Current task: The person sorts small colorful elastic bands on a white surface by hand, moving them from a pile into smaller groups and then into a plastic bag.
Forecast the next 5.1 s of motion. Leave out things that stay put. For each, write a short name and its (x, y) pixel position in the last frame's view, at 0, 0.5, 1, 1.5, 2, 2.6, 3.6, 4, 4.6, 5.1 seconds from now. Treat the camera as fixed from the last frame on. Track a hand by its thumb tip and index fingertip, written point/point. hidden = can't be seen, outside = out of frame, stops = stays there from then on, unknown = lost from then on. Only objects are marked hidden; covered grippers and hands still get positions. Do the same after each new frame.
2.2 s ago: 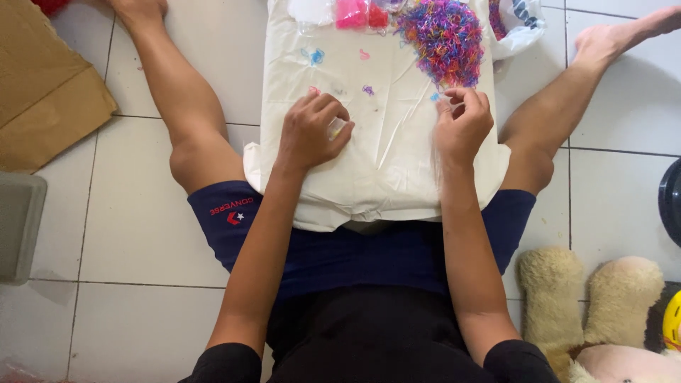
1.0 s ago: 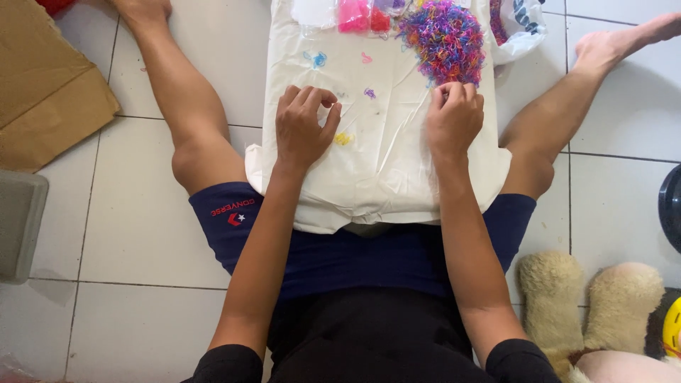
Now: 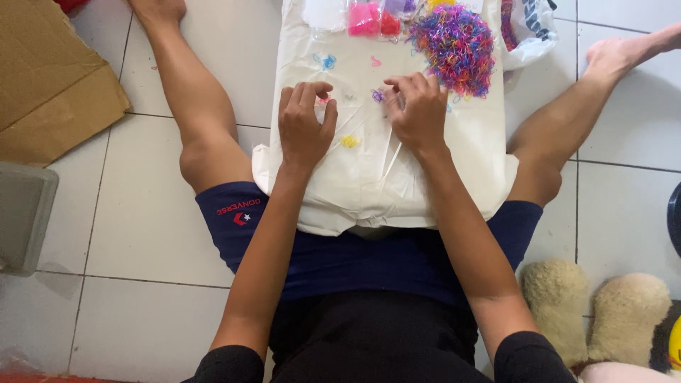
right hand: (385, 86)/(386, 85) (414, 79)/(411, 76) (455, 100)/(455, 97) (442, 100)/(448, 97) (444, 104)/(452, 94) (439, 110)/(443, 99) (435, 105)/(443, 97) (439, 108)/(447, 105) (453, 102)/(456, 99) (442, 110)/(441, 106)

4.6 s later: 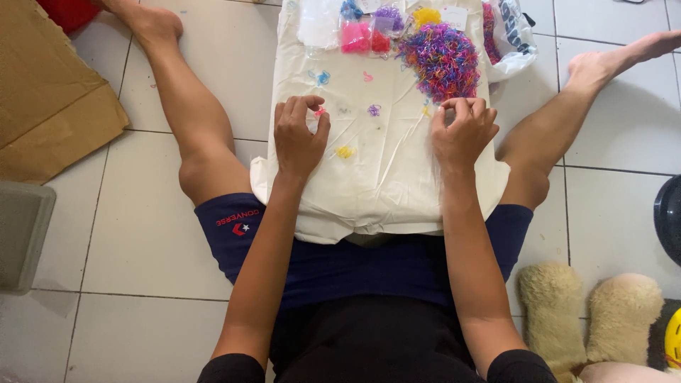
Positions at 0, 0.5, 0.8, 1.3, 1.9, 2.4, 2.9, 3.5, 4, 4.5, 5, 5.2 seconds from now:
yellow elastic band: (426, 111) (426, 111) (425, 112) (424, 114) (419, 119) (418, 120) (414, 119) (352, 150) (349, 152) hidden hidden hidden
right hand: (442, 111)/(444, 109) (431, 120)/(430, 116) (429, 122)/(427, 116) (430, 119)/(428, 112) (436, 122)/(433, 116) (415, 116)/(423, 118) (414, 116)/(420, 117) (353, 145)/(355, 147) (352, 154)/(352, 147) (359, 149)/(358, 147) (457, 121)/(453, 114) (444, 120)/(445, 113)

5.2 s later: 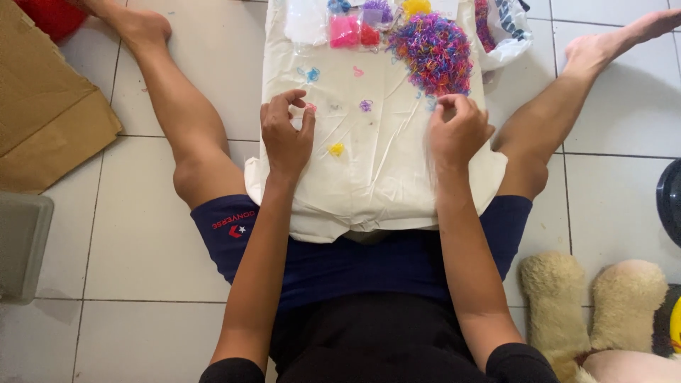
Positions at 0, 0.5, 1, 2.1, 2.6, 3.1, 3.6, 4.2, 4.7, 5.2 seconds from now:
right hand: (439, 110)/(439, 104) (441, 102)/(440, 98) (415, 105)/(416, 100) (437, 107)/(440, 99) (405, 73)/(415, 61) (415, 67)/(421, 66) (411, 70)/(413, 73) (412, 78)/(414, 77) (420, 137)/(429, 143) (413, 147)/(422, 153)

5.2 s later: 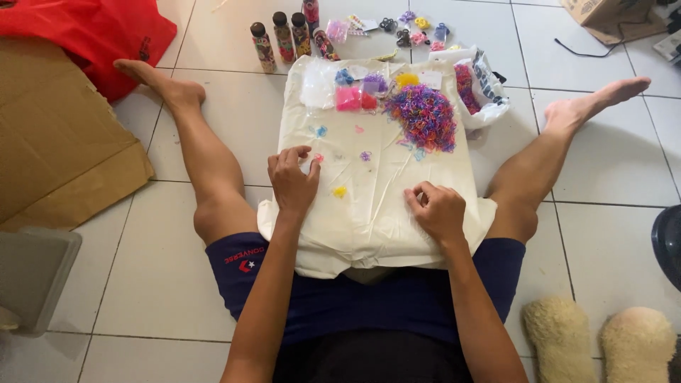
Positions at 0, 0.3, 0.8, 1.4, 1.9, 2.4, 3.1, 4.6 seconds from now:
left hand: (315, 159)/(309, 150) (307, 154)/(299, 145) (237, 180)/(227, 185) (175, 92)/(171, 94) (275, 55)/(271, 69) (247, 120)/(240, 122) (206, 196)/(204, 203) (316, 175)/(309, 190)
right hand: (407, 191)/(416, 197) (429, 189)/(440, 188) (540, 187)/(544, 187) (608, 83)/(611, 98) unknown

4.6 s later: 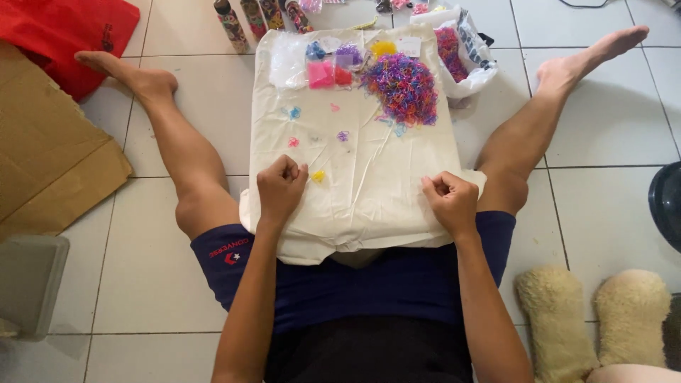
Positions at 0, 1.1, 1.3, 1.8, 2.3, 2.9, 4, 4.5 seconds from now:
pink elastic band: hidden hidden hidden hidden (376, 111) (368, 112) (341, 111) (333, 102)
right hand: (427, 179)/(432, 195) (419, 182)/(427, 199) (419, 181)/(426, 197) (391, 140)/(392, 130) (383, 114)/(383, 114) (373, 115)/(374, 114) (349, 115)/(346, 112) (427, 100)/(409, 92)

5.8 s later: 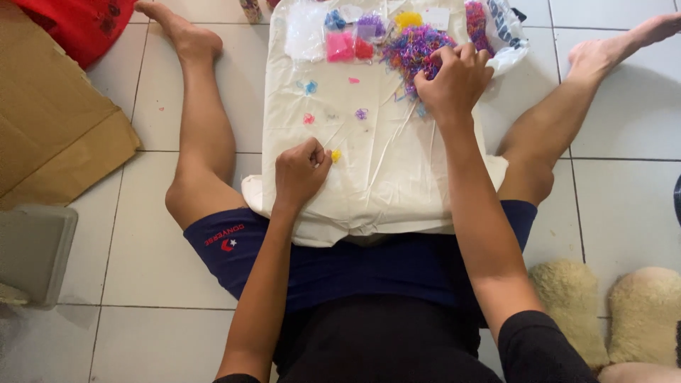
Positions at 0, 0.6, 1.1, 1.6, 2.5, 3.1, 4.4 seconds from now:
pink elastic band: hidden (435, 59) (412, 86) (336, 154) (344, 87) (354, 85) (354, 85)
left hand: (325, 156)/(315, 164) (325, 155)/(315, 165) (327, 153)/(319, 160) (331, 152)/(330, 152) (340, 92)/(335, 93) (375, 118)/(377, 110) (347, 134)/(352, 115)
right hand: (427, 69)/(436, 59) (435, 62)/(438, 60) (409, 90)/(411, 89) (341, 156)/(340, 154) (382, 120)/(386, 117) (383, 118)/(386, 117) (422, 114)/(419, 109)

